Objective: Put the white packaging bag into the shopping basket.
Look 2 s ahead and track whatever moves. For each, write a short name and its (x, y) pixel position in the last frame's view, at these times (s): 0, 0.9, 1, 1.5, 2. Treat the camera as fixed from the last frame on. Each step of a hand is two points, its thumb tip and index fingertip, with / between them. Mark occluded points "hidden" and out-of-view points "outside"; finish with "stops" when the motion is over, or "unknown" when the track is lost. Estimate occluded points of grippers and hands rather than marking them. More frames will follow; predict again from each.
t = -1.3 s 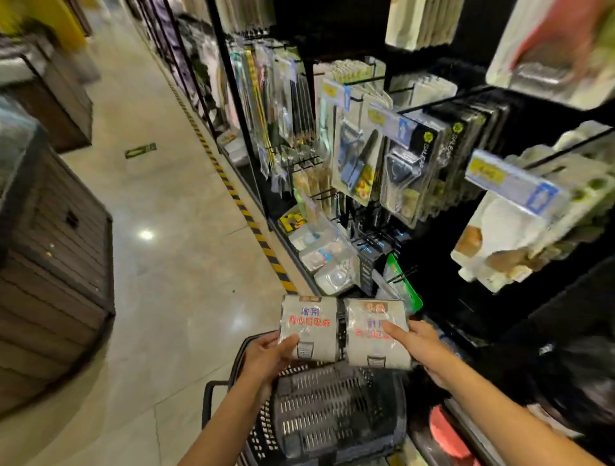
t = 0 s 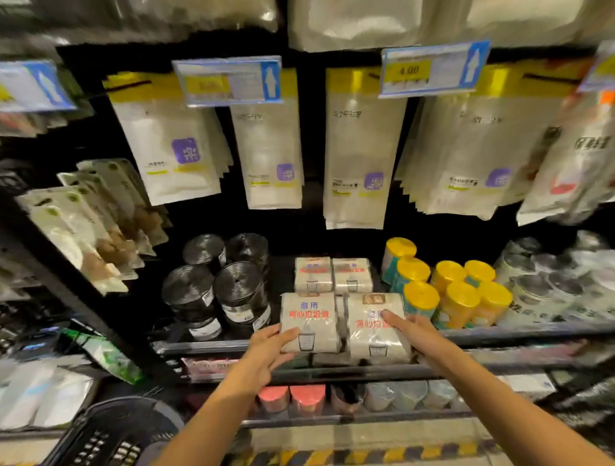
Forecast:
white pack of garbage bags: (309, 323) (314, 312) stops
white pack of garbage bags: (377, 327) (358, 310) stops
left hand: (298, 332)/(292, 328) (307, 314)/(303, 318) (308, 311)/(302, 316) (314, 314)/(304, 310) (309, 311)/(294, 308)
right hand: (380, 308)/(386, 338) (358, 303)/(362, 307) (359, 302)/(363, 306) (362, 300)/(369, 306) (366, 298)/(384, 295)

